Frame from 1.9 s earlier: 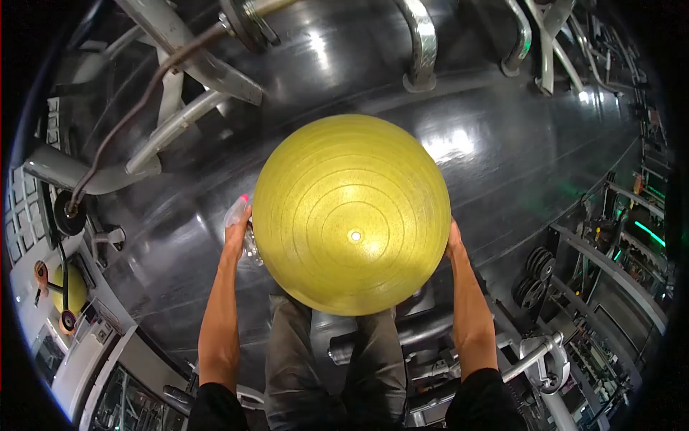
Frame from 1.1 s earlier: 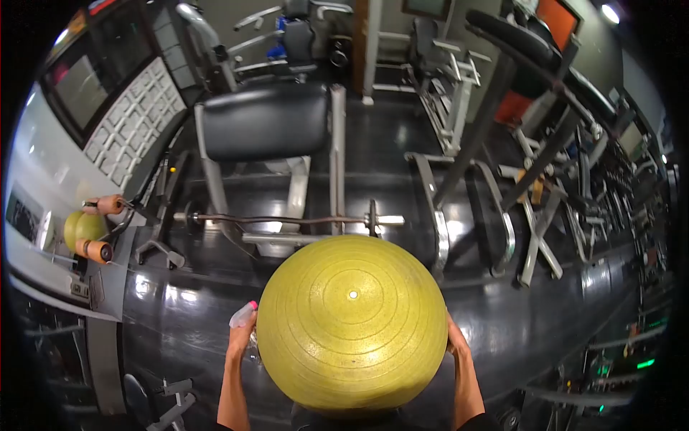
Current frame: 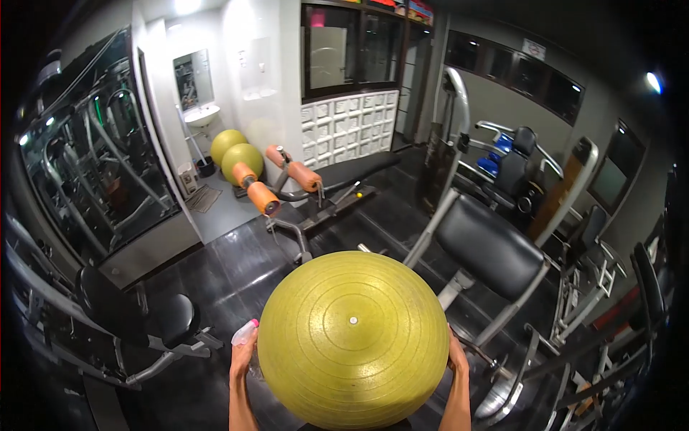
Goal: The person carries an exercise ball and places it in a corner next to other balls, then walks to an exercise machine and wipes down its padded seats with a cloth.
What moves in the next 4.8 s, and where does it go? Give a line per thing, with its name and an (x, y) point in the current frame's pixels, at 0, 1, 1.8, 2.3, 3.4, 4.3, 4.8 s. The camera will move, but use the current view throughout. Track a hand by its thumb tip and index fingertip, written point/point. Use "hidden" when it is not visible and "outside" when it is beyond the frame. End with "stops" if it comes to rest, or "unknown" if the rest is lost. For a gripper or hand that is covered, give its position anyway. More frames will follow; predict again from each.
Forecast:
yellow exercise ball: (353, 339) (233, 235) (204, 184) (211, 160) (229, 134) (229, 130) (225, 129)
clear spray bottle with pink nozzle: (249, 345) (174, 275) (158, 200) (168, 171) (202, 129) (218, 118) (217, 117)
left hand: (254, 329)/(254, 323) (172, 259)/(173, 264) (159, 191)/(160, 195) (171, 164)/(172, 167) (207, 125)/(209, 128) (221, 117)/(222, 120) (220, 115)/(221, 119)
right hand: (449, 323)/(434, 330) (285, 191)/(283, 208) (247, 159)/(246, 171) (251, 141)/(251, 152) (252, 127)/(253, 137) (237, 127)/(238, 135) (230, 125)/(230, 133)

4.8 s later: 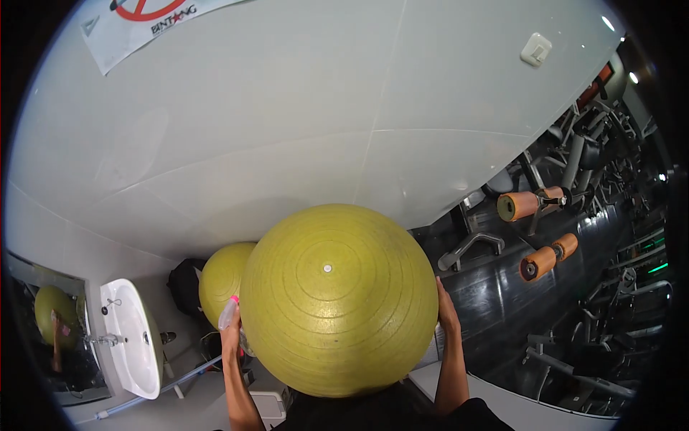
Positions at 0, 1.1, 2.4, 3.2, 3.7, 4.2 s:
yellow exercise ball: (339, 301) (288, 285) (278, 275) (284, 275) stops
clear spray bottle with pink nozzle: (231, 320) (198, 296) (213, 279) (182, 292) (379, 368) (491, 375)
beige cloth: hidden hidden (312, 253) (344, 294) (398, 383) (483, 385)
left hand: (237, 307)/(240, 303) (204, 284)/(205, 282) (223, 272)/(220, 263) (193, 291)/(197, 279) (392, 377)/(407, 368) (498, 384)/(503, 377)
right hand: (440, 278)/(425, 282) (358, 256)/(363, 264) (282, 266)/(306, 246) (343, 294)/(345, 286) (373, 390)/(398, 356) (472, 384)/(483, 368)

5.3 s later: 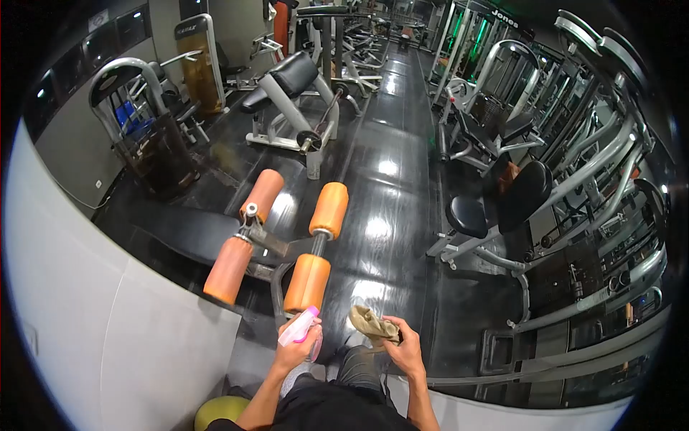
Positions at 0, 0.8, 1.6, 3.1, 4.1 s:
clear spray bottle with pink nozzle: (304, 331) (372, 159) (392, 82) (390, 49) (386, 39)
beige cloth: (374, 325) (415, 165) (413, 98) (417, 63) (409, 49)
left hand: (318, 329)/(319, 323) (379, 157)/(378, 154) (398, 82)/(397, 81) (392, 49)/(392, 49) (388, 39)/(388, 39)
right hand: (383, 340)/(388, 317) (421, 163)/(423, 158) (414, 98)/(416, 96) (423, 61)/(419, 62) (414, 47)/(410, 48)

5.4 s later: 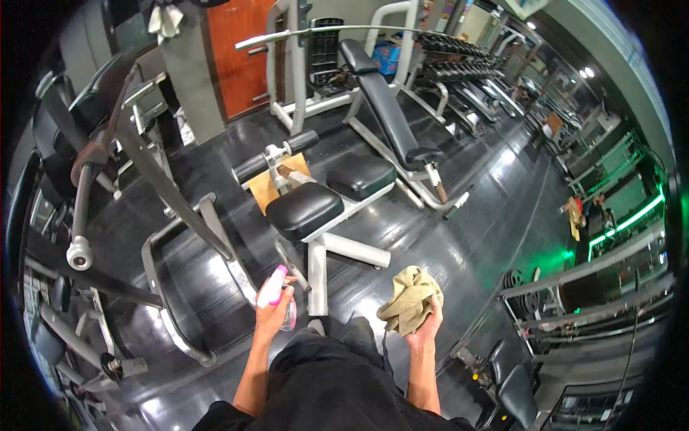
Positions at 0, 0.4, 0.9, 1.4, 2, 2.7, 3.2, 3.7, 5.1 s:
clear spray bottle with pink nozzle: (278, 295) (274, 284) (299, 257) (317, 259) (344, 240) (307, 247) (301, 241) (310, 236) (314, 259)
beige cloth: (410, 301) (381, 243) (375, 186) (372, 177) (341, 220) (372, 177) (362, 166) (337, 166) (285, 219)
left hand: (291, 288)/(289, 279) (286, 276)/(282, 271) (309, 248)/(303, 248) (323, 246)/(317, 248) (343, 230)/(330, 227) (316, 237)/(311, 239) (307, 231)/(303, 236) (315, 226)/(313, 230) (313, 246)/(312, 252)
right hand: (436, 295)/(421, 282) (400, 228)/(384, 223) (385, 169)/(371, 173) (379, 161)/(365, 166) (351, 205)/(340, 209) (379, 163)/(366, 164) (368, 151)/(357, 153) (333, 159)/(330, 155) (304, 233)/(294, 245)

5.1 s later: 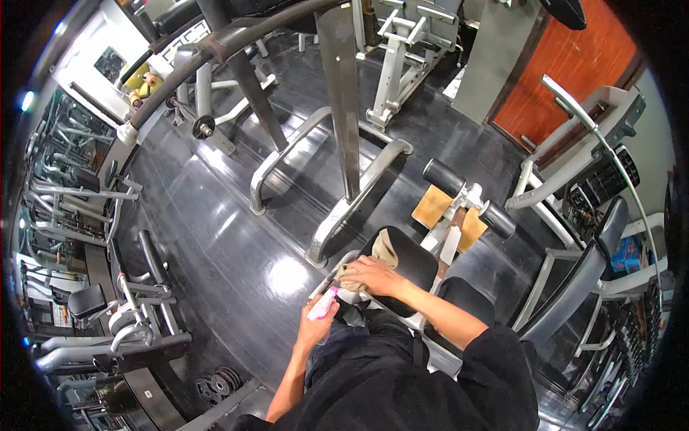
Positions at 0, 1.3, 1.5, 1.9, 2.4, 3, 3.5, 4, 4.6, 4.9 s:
clear spray bottle with pink nozzle: (323, 309) (322, 318) (318, 320) (323, 319) (333, 309) (341, 308) (346, 306) (337, 307) (328, 314) (330, 313)
beige cloth: (371, 259) (363, 233) (371, 225) (413, 239) (440, 268) (443, 274) (430, 301) (439, 274) (431, 290) (438, 267)
left hand: (337, 304)/(333, 303) (335, 311)/(332, 310) (332, 315)/(329, 313) (336, 314)/(333, 312) (346, 304)/(343, 304) (356, 305)/(355, 303) (361, 305)/(360, 302) (350, 305)/(349, 300) (340, 310)/(338, 309) (342, 309)/(341, 307)
right hand: (361, 285)/(343, 279) (366, 240)/(366, 236) (373, 230)/(376, 225) (407, 241)/(409, 241) (435, 258)/(437, 263) (437, 273)/(434, 273) (425, 303)/(426, 298) (436, 275)/(446, 267) (428, 301)/(436, 281) (438, 272)/(445, 258)

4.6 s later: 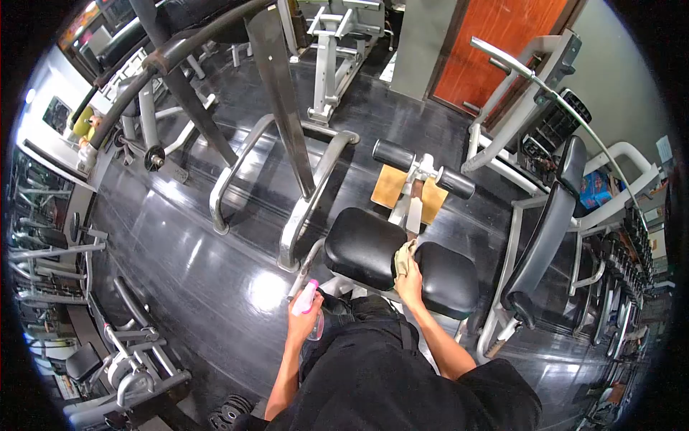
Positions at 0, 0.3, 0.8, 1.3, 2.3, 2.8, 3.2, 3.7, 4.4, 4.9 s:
beige cloth: (405, 259) (406, 237) (341, 212) (401, 232) (377, 222) (353, 214) (391, 234) (383, 234) (387, 232) (352, 221)
right hand: (405, 271)/(408, 249) (407, 240)/(411, 227) (345, 217)/(332, 205) (409, 243)/(399, 226) (390, 239)/(373, 222) (349, 227)/(344, 222) (391, 247)/(396, 228) (389, 246)/(387, 227) (385, 238)/(390, 227) (362, 235)/(353, 220)

